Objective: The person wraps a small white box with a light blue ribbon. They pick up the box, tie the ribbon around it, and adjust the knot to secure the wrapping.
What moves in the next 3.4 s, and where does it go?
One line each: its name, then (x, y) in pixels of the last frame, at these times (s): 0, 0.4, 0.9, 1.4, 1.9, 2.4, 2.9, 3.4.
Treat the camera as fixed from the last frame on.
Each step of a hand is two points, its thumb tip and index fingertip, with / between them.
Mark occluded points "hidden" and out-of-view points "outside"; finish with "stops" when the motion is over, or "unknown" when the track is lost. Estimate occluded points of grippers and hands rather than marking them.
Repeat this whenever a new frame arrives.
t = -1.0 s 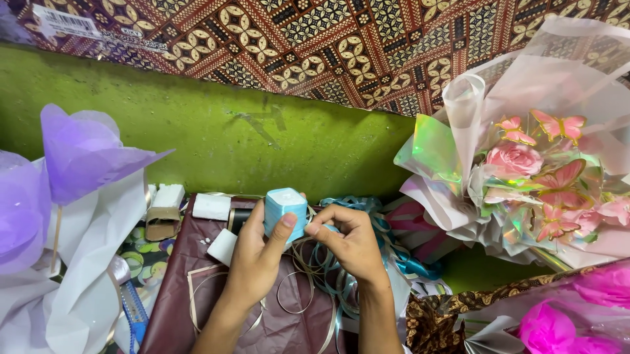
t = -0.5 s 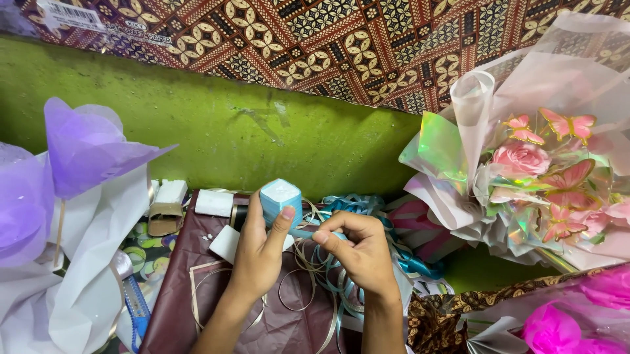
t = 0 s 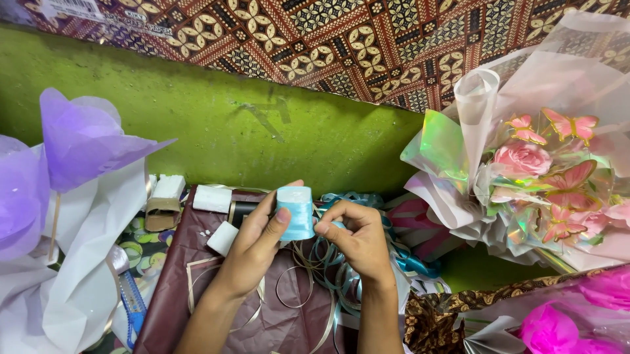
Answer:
small white foam box: (294, 212) (289, 207) (288, 209) (286, 217) (289, 213) (282, 216) (289, 213) (291, 215)
left hand: (287, 211)/(300, 183) (295, 211)/(292, 181) (287, 209)/(294, 184) (287, 216)/(296, 192) (275, 208)/(298, 184) (279, 211)/(295, 195) (298, 217)/(302, 189) (278, 207)/(300, 189)

